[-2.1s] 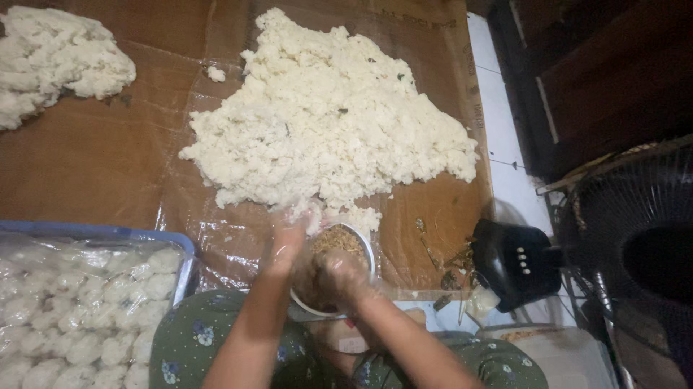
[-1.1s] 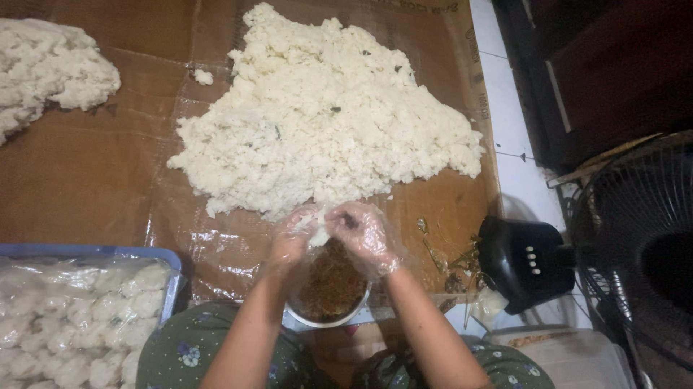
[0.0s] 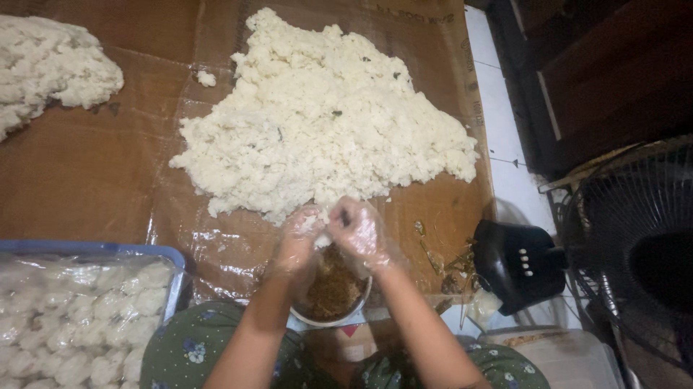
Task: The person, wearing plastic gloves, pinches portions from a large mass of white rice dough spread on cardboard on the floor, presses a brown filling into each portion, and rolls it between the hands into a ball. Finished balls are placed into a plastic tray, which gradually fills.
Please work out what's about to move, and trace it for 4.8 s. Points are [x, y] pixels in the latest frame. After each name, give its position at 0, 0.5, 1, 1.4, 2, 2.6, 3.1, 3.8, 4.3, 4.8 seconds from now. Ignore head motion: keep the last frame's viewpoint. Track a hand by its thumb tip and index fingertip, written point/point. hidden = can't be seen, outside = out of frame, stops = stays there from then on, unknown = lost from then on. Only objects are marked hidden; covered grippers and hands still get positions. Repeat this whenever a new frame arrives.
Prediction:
white rice dough ball: [319, 229] [321, 230] [310, 223] [306, 227] [312, 229] [311, 235] [316, 226] [308, 224] [319, 227] [284, 196]
left hand: [319, 232]/[313, 220] [337, 227]/[331, 211] [307, 216]/[292, 203] [303, 221]/[297, 209] [297, 222]/[312, 213] [289, 216]/[316, 223] [297, 209]/[313, 219] [289, 204]/[314, 214] [306, 205]/[318, 204] [282, 196]/[284, 192]
right hand: [331, 226]/[338, 225] [340, 211]/[338, 209] [376, 264]/[364, 245] [329, 260]/[326, 261] [342, 224]/[331, 218] [305, 257]/[303, 224] [320, 208]/[309, 229] [368, 215]/[370, 210] [325, 225]/[319, 218] [364, 207]/[362, 195]

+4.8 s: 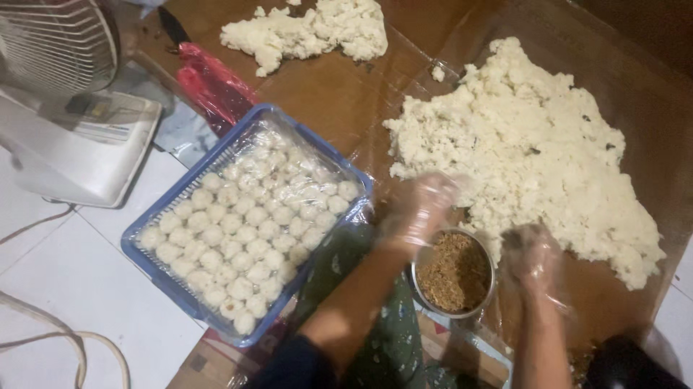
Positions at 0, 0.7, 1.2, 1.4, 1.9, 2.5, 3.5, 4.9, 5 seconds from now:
white rice dough ball: hidden hidden hidden hidden hidden hidden [495, 289] [446, 242] [443, 248]
round metal bowl of brown filling: [453, 272] [453, 272] [453, 272] [439, 275] [434, 259] [453, 258] [461, 261] [468, 260] [468, 260]
small clump of white rice dough: hidden hidden [498, 215] [511, 223] [539, 264] [516, 267] [529, 265] stops
left hand: [447, 192]/[446, 189] [323, 194]/[310, 181] [428, 234]/[433, 216] [416, 233]/[414, 232] [399, 214]/[392, 212] [407, 229]/[400, 228] [435, 232]/[435, 225] [435, 233]/[441, 229] [439, 232]/[446, 232]
right hand: [507, 242]/[510, 232] [524, 266]/[521, 260] [458, 218]/[461, 215] [461, 216]/[466, 207] [486, 302]/[504, 277] [486, 282]/[497, 284] [488, 283]/[489, 281] [471, 251]/[470, 250] [464, 249]/[468, 237]

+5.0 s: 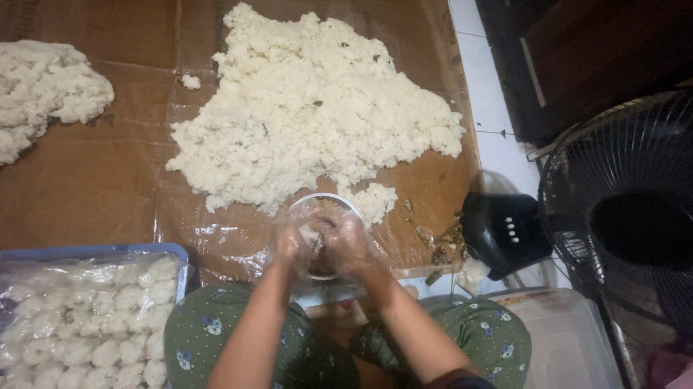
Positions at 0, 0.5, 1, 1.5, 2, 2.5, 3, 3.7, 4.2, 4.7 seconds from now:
white rice dough ball: [310, 232] [308, 221] [302, 227] [321, 219] [308, 226] [322, 223] [83, 281] hidden hidden hidden
white rice dough ball: hidden hidden hidden hidden hidden hidden hidden hidden [350, 223] [302, 224]
left hand: [303, 218]/[311, 211] [300, 212]/[308, 207] [288, 204]/[316, 217] [293, 199]/[313, 205] [300, 207]/[299, 206] [319, 203]/[317, 196] [95, 268]/[90, 260] [276, 218]/[258, 206] [301, 200]/[308, 203] [285, 203]/[292, 205]
right hand: [316, 229]/[314, 216] [335, 223]/[325, 211] [294, 243]/[289, 218] [311, 205]/[310, 198] [307, 230]/[299, 219] [376, 216]/[377, 213] [383, 219]/[385, 215] [369, 226]/[369, 223] [345, 223]/[344, 216] [319, 227]/[314, 216]

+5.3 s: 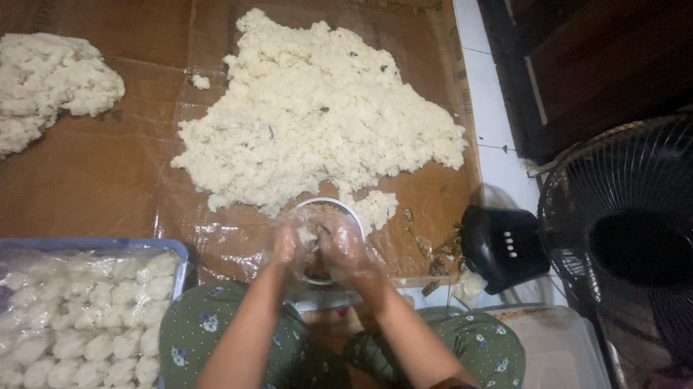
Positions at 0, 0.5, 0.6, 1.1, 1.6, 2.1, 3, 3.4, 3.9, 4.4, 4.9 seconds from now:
white rice dough ball: [307, 234] [306, 224] [309, 225] [304, 227] [308, 228] [301, 231] [306, 231] [324, 220] [40, 334] hidden hidden
left hand: [300, 220]/[305, 218] [299, 223]/[310, 205] [296, 217]/[309, 209] [301, 228]/[305, 209] [288, 209]/[300, 211] [286, 208]/[298, 221] [296, 208]/[298, 207] [306, 204]/[316, 200] [70, 306]/[54, 309] [111, 269]/[66, 271] [312, 210]/[311, 202]
right hand: [321, 228]/[311, 222] [342, 236]/[332, 230] [347, 232]/[341, 229] [339, 234]/[341, 235] [323, 223]/[317, 212] [292, 241]/[286, 224] [302, 233]/[298, 218] [381, 196]/[385, 191] [399, 219]/[406, 216] [395, 211]/[397, 202] [383, 235]/[387, 233]

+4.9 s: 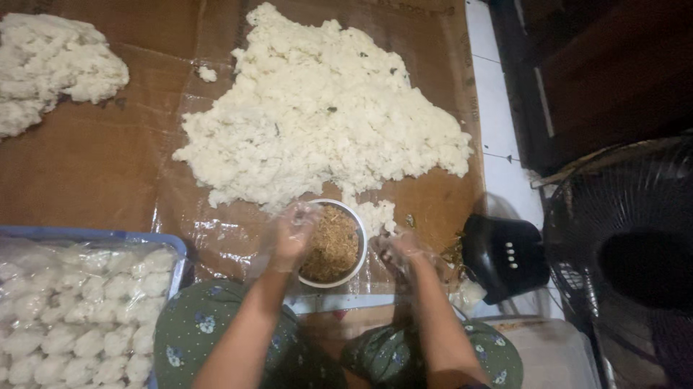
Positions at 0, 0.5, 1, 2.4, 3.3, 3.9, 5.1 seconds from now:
white rice dough ball: hidden [392, 221] [381, 222] [312, 233] [302, 229] [306, 209] [91, 240]
left hand: [314, 210]/[314, 202] [310, 214]/[309, 210] [315, 209]/[317, 206] [311, 218]/[318, 208] [289, 204]/[308, 214] [297, 202]/[304, 200] [96, 224]/[105, 221]
right hand: [383, 238]/[386, 236] [388, 220]/[389, 216] [371, 227]/[369, 223] [313, 225]/[310, 219] [295, 242]/[292, 219] [317, 212]/[310, 202] [396, 224]/[398, 225]

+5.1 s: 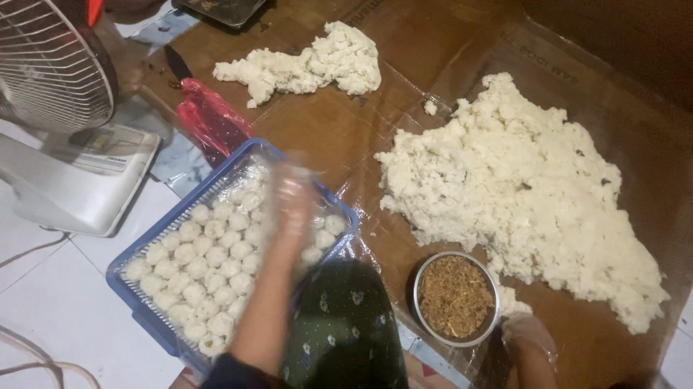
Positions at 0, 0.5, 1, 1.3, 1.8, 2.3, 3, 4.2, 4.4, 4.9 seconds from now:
white rice dough ball: hidden hidden [501, 329] [474, 300] [436, 272] [438, 273] [446, 277] [438, 277] [434, 281] [467, 275]
left hand: [301, 173]/[304, 174] [260, 193]/[224, 177] [457, 270]/[454, 259] [442, 257]/[442, 263] [439, 245]/[444, 256] [429, 261]/[436, 255] [440, 256]/[448, 258] [439, 247]/[436, 245] [437, 262]/[435, 260] [468, 271]/[468, 271]
right hand: [510, 326]/[511, 329] [506, 320]/[522, 314] [495, 330]/[494, 328] [465, 307]/[463, 299] [453, 285]/[461, 274] [456, 292]/[456, 285] [466, 286]/[461, 271] [449, 270]/[448, 252] [443, 281]/[441, 271] [502, 311]/[502, 309]

